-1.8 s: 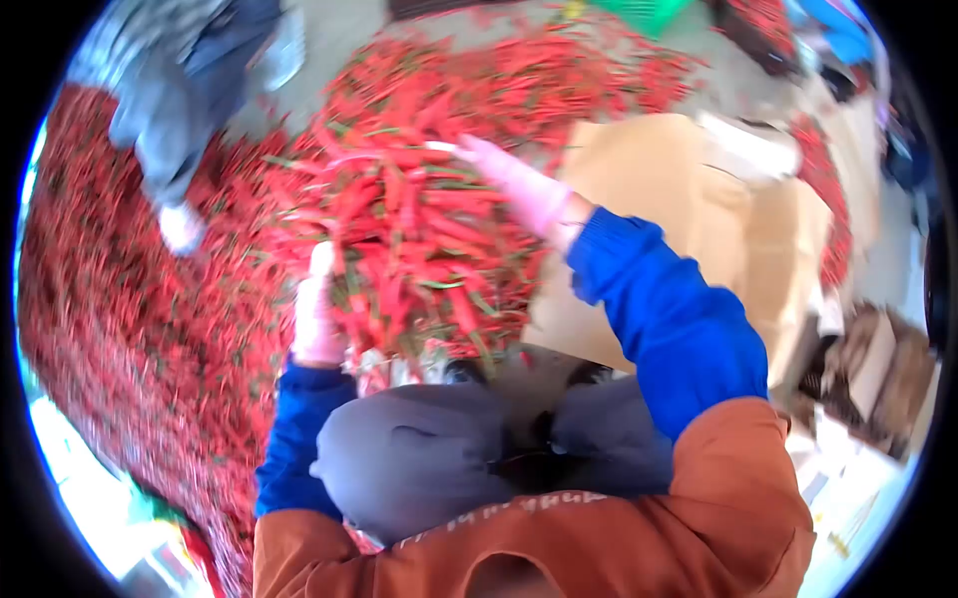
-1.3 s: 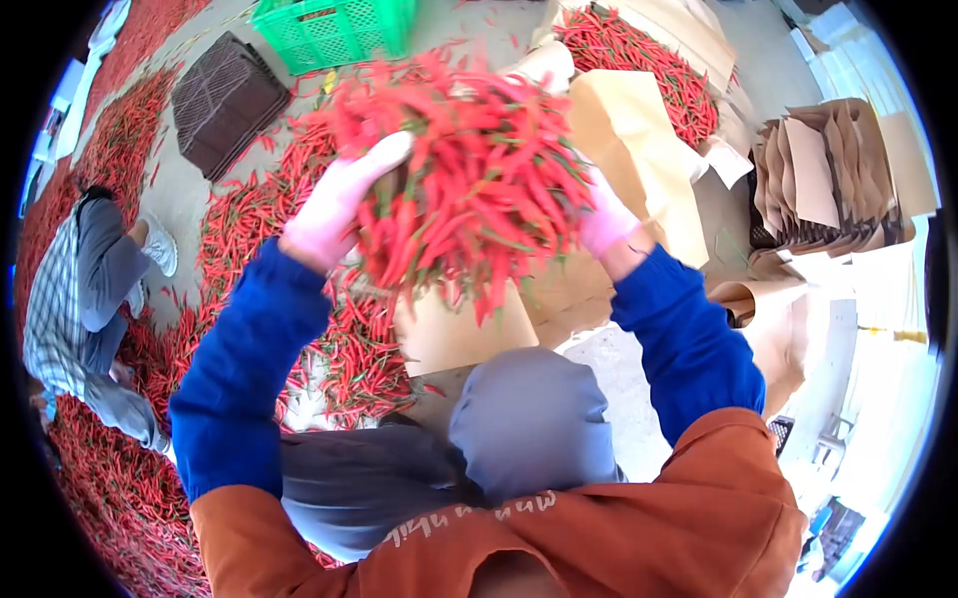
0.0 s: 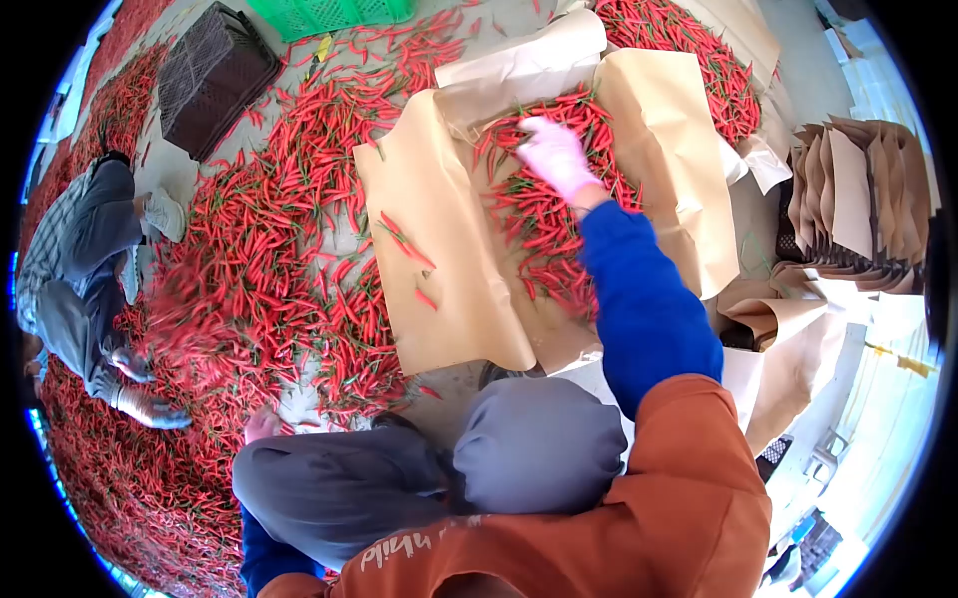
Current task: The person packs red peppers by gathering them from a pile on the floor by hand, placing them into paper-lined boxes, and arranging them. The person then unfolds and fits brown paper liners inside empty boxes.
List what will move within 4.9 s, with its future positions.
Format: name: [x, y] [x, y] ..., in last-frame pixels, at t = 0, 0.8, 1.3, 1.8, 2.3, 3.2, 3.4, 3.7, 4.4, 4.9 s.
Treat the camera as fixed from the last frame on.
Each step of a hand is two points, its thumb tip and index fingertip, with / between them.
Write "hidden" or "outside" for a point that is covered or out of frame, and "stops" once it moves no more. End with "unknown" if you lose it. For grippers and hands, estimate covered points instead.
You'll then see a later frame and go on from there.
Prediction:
black plastic crate of green and red peppers: hidden [746, 491] [746, 491] [741, 478] [724, 489] hidden hidden hidden hidden hidden
short dry stalk: hidden [693, 299] [771, 499] hidden hidden hidden hidden hidden hidden hidden
left hand: [275, 422]/[273, 409] [325, 445]/[343, 430] [626, 553]/[625, 545] [595, 512]/[590, 501] [416, 531]/[412, 511] [202, 424]/[208, 409] [169, 373]/[168, 378] [157, 330]/[168, 326] [190, 338]/[197, 339] [193, 335]/[200, 337]
right hand: [525, 144]/[525, 126] [700, 337]/[696, 325] [775, 502]/[775, 500] [715, 511]/[716, 509] [693, 506]/[698, 506] [272, 286]/[283, 252] [244, 271]/[264, 265] [287, 245]/[317, 240] [217, 324]/[208, 306] [195, 364]/[196, 357]

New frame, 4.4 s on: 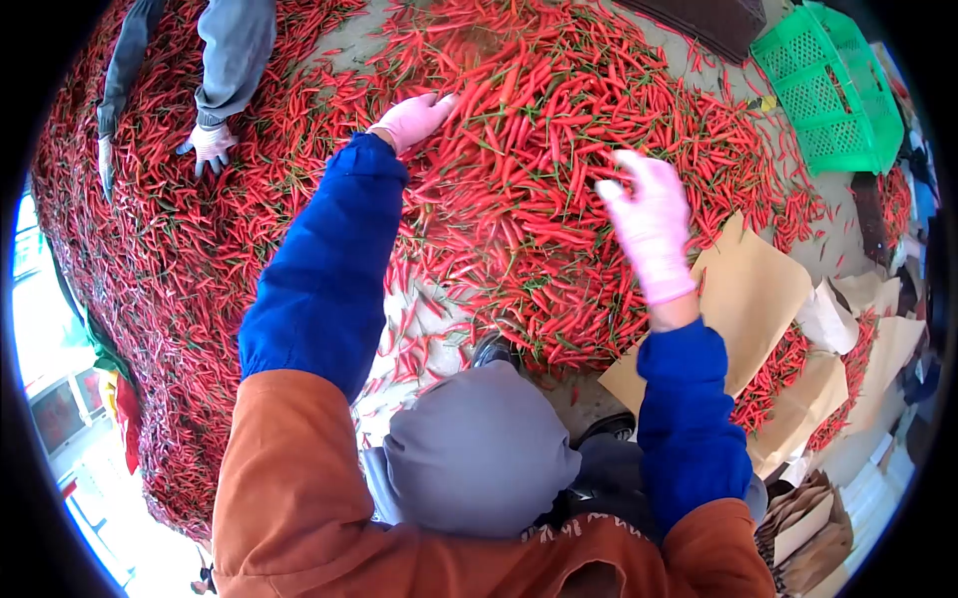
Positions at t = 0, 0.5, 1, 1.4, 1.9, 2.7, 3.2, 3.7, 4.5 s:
thin strand of straw: hidden [468, 168] [673, 221] [903, 348] hidden hidden [765, 589] hidden hidden
left hand: [454, 97]/[439, 100] [453, 97]/[436, 99] [445, 116]/[430, 87] [560, 268]/[564, 252] unknown
right hand: [599, 190]/[616, 165] [511, 170]/[515, 163] [745, 235]/[743, 215] unknown

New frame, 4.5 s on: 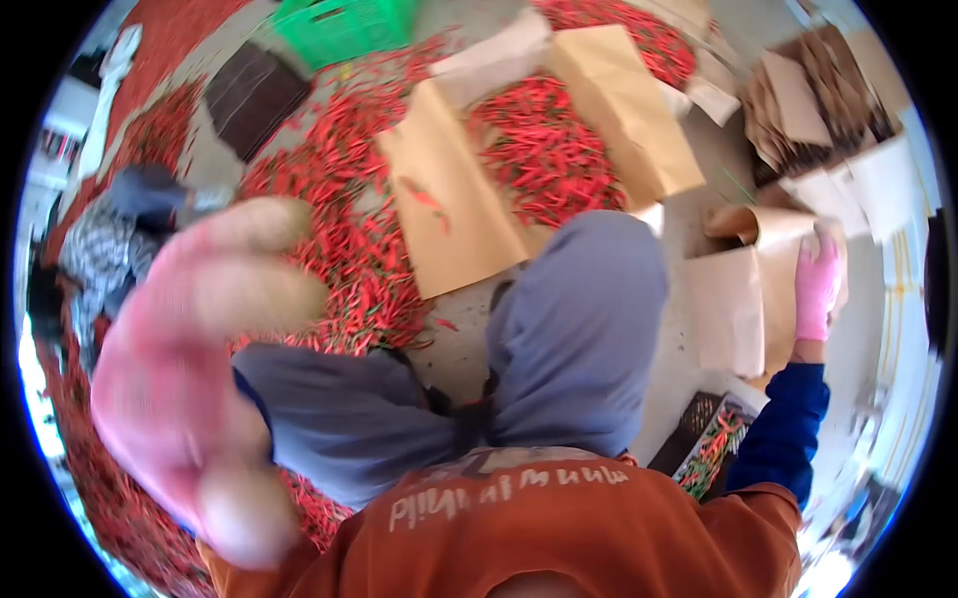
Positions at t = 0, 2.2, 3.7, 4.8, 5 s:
bunch of red chili peppers: hidden [300, 313] [286, 303] [481, 83] [525, 106]
left hand: [320, 350]/[309, 331] [225, 327]/[225, 329] [253, 314]/[268, 307] [452, 50]/[450, 44] [497, 59]/[494, 48]
right hand: [808, 247]/[817, 231] [317, 230]/[330, 230] [269, 272]/[283, 258] [530, 49]/[534, 46] [558, 104]/[570, 101]

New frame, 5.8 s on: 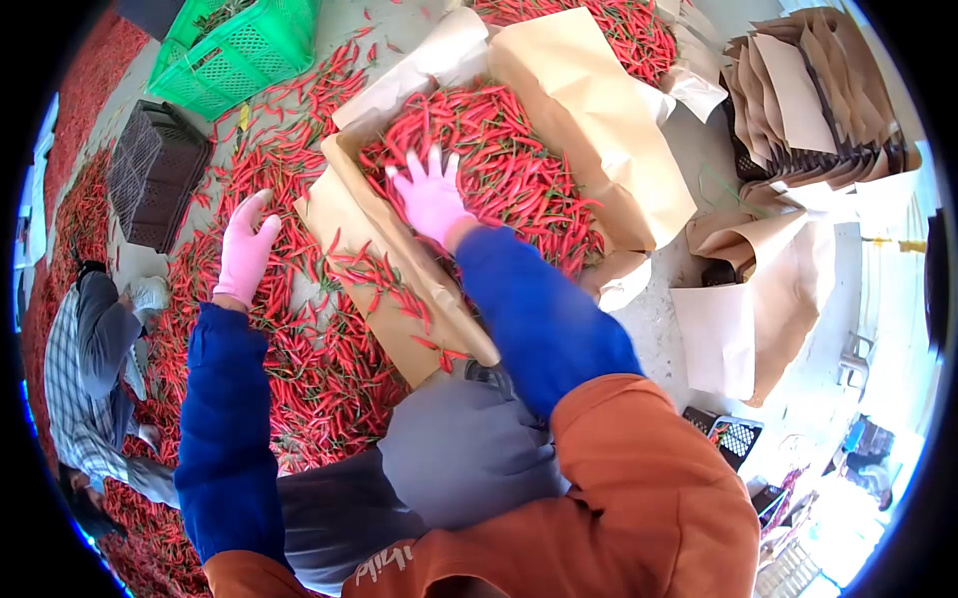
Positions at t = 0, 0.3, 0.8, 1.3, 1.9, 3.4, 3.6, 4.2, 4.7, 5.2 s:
long yellowish strand of straw: hidden hidden hidden hidden hidden [169, 526] [148, 545] [122, 546] hidden hidden
left hand: [274, 218]/[269, 195] [261, 250]/[255, 223] [178, 344]/[170, 324] [173, 339]/[170, 335] [147, 417]/[143, 413] [163, 564]/[164, 556] [153, 571]/[150, 560] unknown
right hand: [407, 195]/[396, 169] [513, 291]/[496, 256] [461, 179]/[445, 141] [245, 281]/[269, 256] [210, 363]/[214, 359] unknown

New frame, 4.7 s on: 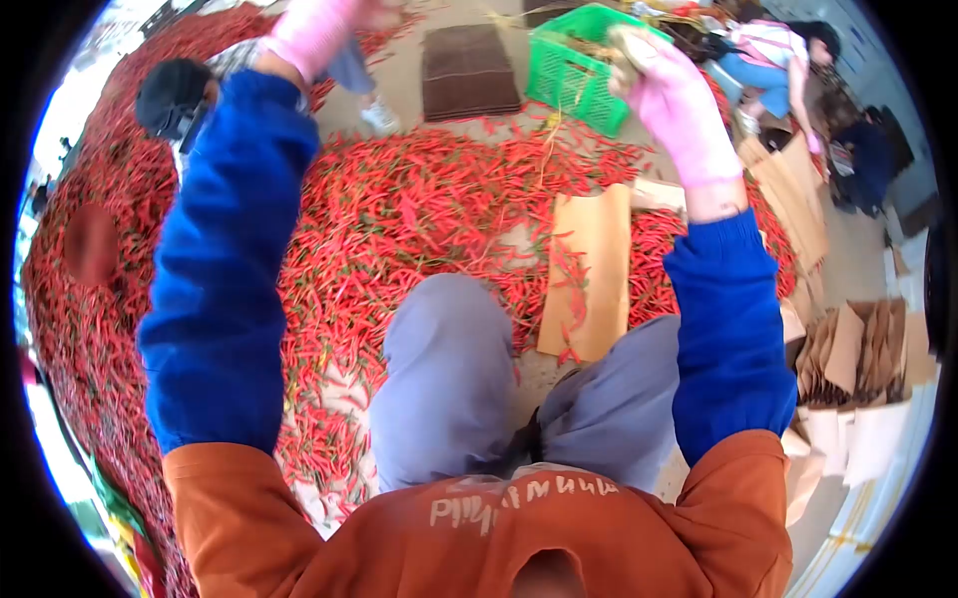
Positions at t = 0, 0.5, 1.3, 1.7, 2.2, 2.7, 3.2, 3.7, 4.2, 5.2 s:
long yellowish strand of straw: [576, 75] [699, 71] [794, 386] outside hidden hidden hidden hidden hidden hidden
left hand: outside [603, 95]/[608, 105] [690, 93]/[696, 83] [621, 112]/[630, 114] [606, 110]/[609, 111] [581, 132]/[586, 130] [354, 164]/[361, 159] [330, 272]/[317, 279] [306, 265]/[299, 257] [295, 279]/[293, 282]
right hand: [626, 42]/[602, 34] [801, 71]/[792, 59] [857, 476]/[856, 469] outside outside [697, 563]/[707, 570] [705, 528]/[713, 529] [566, 200]/[574, 190] [503, 204]/[509, 215] [359, 238]/[353, 235]

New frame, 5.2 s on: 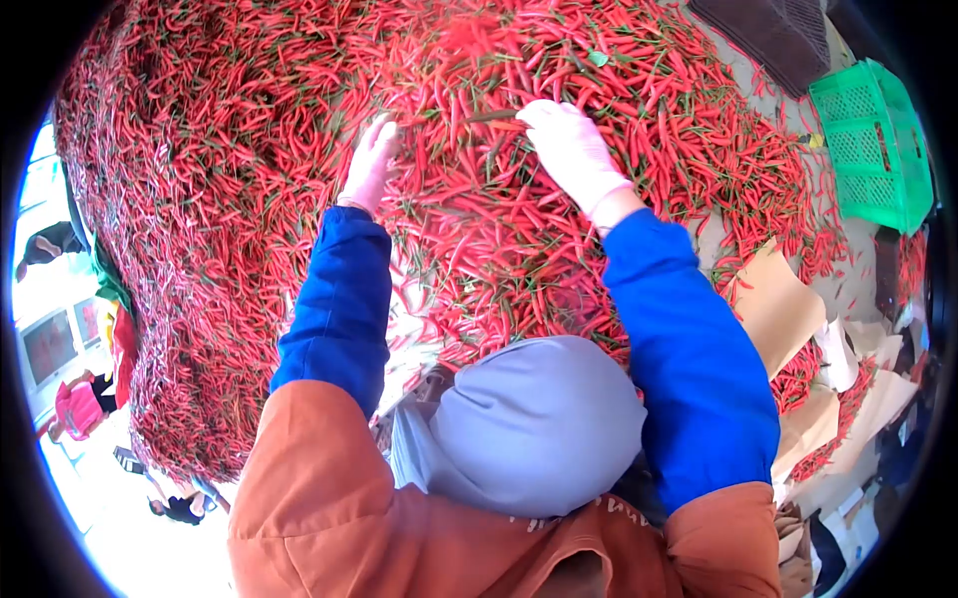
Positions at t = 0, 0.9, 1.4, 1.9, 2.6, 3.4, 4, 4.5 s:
bunch of red chili peppers: hidden hidden hidden [584, 291] [578, 287] [770, 306] [792, 475] [768, 442]
left hand: [393, 131]/[389, 122] [399, 193]/[378, 181] [384, 296]/[391, 301] [391, 237]/[429, 235] [538, 232]/[547, 234] [766, 276]/[754, 255] [816, 471]/[815, 446] [793, 407]/[813, 397]
right hand: [537, 130]/[527, 117] [639, 596]/[645, 597] [748, 364]/[758, 349] [666, 288]/[696, 282] [645, 267]/[659, 273] [817, 311]/[792, 258] [790, 501]/[794, 479] [738, 482]/[748, 476]

